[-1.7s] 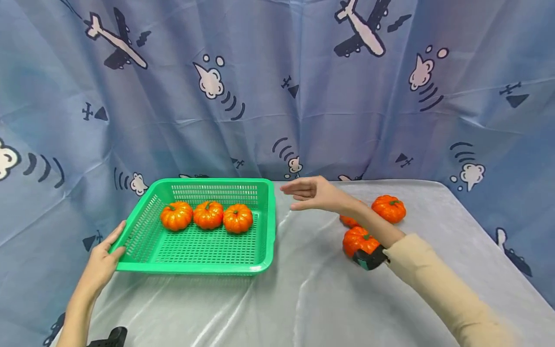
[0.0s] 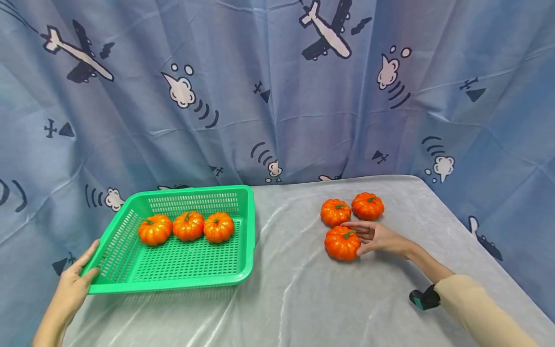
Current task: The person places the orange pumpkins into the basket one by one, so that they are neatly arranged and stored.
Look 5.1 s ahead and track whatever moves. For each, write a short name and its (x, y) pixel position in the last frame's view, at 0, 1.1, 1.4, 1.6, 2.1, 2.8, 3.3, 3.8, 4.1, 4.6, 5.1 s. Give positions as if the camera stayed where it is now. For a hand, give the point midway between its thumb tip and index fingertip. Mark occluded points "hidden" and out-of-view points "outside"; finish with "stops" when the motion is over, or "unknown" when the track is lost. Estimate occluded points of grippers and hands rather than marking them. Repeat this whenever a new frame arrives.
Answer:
small orange pumpkin: (343, 244) (336, 223) (323, 212) (308, 208) (262, 199) (223, 199) (185, 192) (149, 191) (139, 212) (140, 252) (149, 264)
right hand: (359, 237) (345, 220) (331, 210) (315, 205) (270, 197) (230, 197) (193, 193) (156, 192) (148, 210) (150, 250) (160, 260)

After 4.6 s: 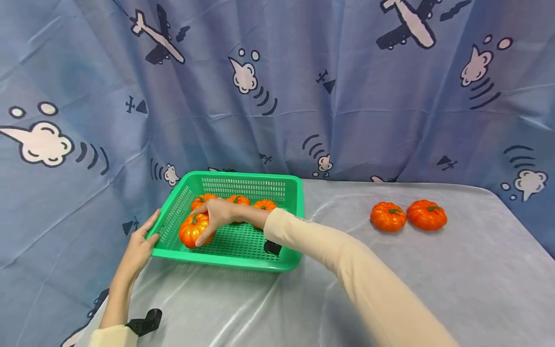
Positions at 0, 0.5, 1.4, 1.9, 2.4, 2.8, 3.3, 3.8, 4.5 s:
small orange pumpkin: (197, 230) (202, 242) (191, 241) stops
right hand: (204, 229) (211, 240) (203, 238) (200, 237) (206, 227) (263, 212) (435, 225) (483, 214) (448, 213)

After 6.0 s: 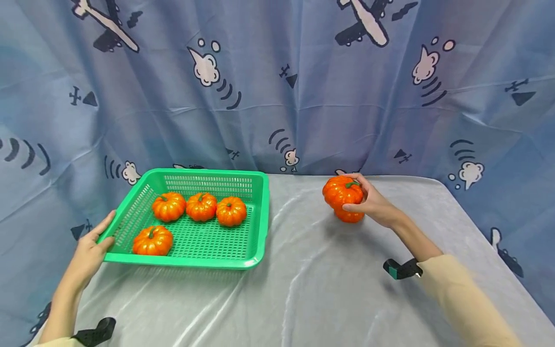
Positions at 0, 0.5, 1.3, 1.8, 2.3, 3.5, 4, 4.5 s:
small orange pumpkin: (343, 193) (284, 186) (212, 223) (212, 240) (213, 241) (203, 241) stops
right hand: (349, 191) (290, 185) (220, 221) (220, 239) (222, 239) (224, 240) (218, 239) (224, 233)

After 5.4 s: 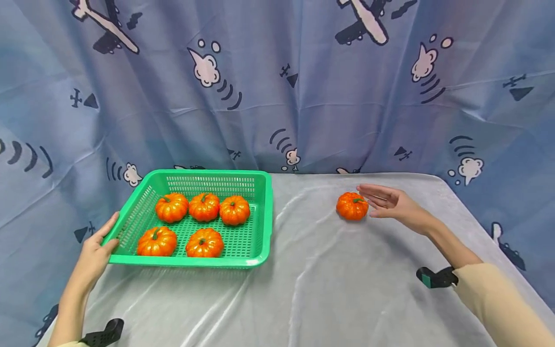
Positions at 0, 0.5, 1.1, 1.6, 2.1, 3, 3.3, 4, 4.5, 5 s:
small orange pumpkin: (352, 206) (352, 206) (352, 206) (346, 206) (333, 204) (308, 186) (296, 182) (253, 186) (235, 217) (239, 240)
right hand: (373, 199) (395, 206) (375, 203) (352, 201) (338, 201) (315, 185) (303, 181) (259, 188) (241, 220) (247, 243)

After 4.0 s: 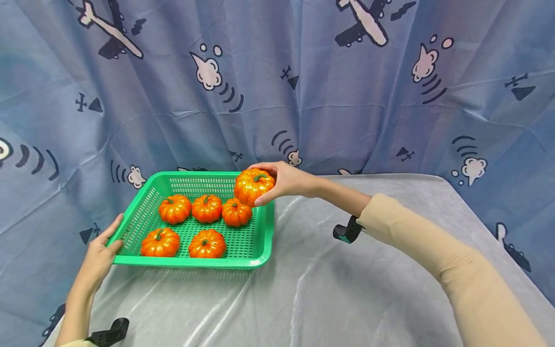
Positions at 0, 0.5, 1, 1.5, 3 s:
small orange pumpkin: (255, 187) (237, 217) (241, 241) (241, 243) (237, 246)
right hand: (261, 189) (243, 221) (249, 243) (249, 247) (253, 248)

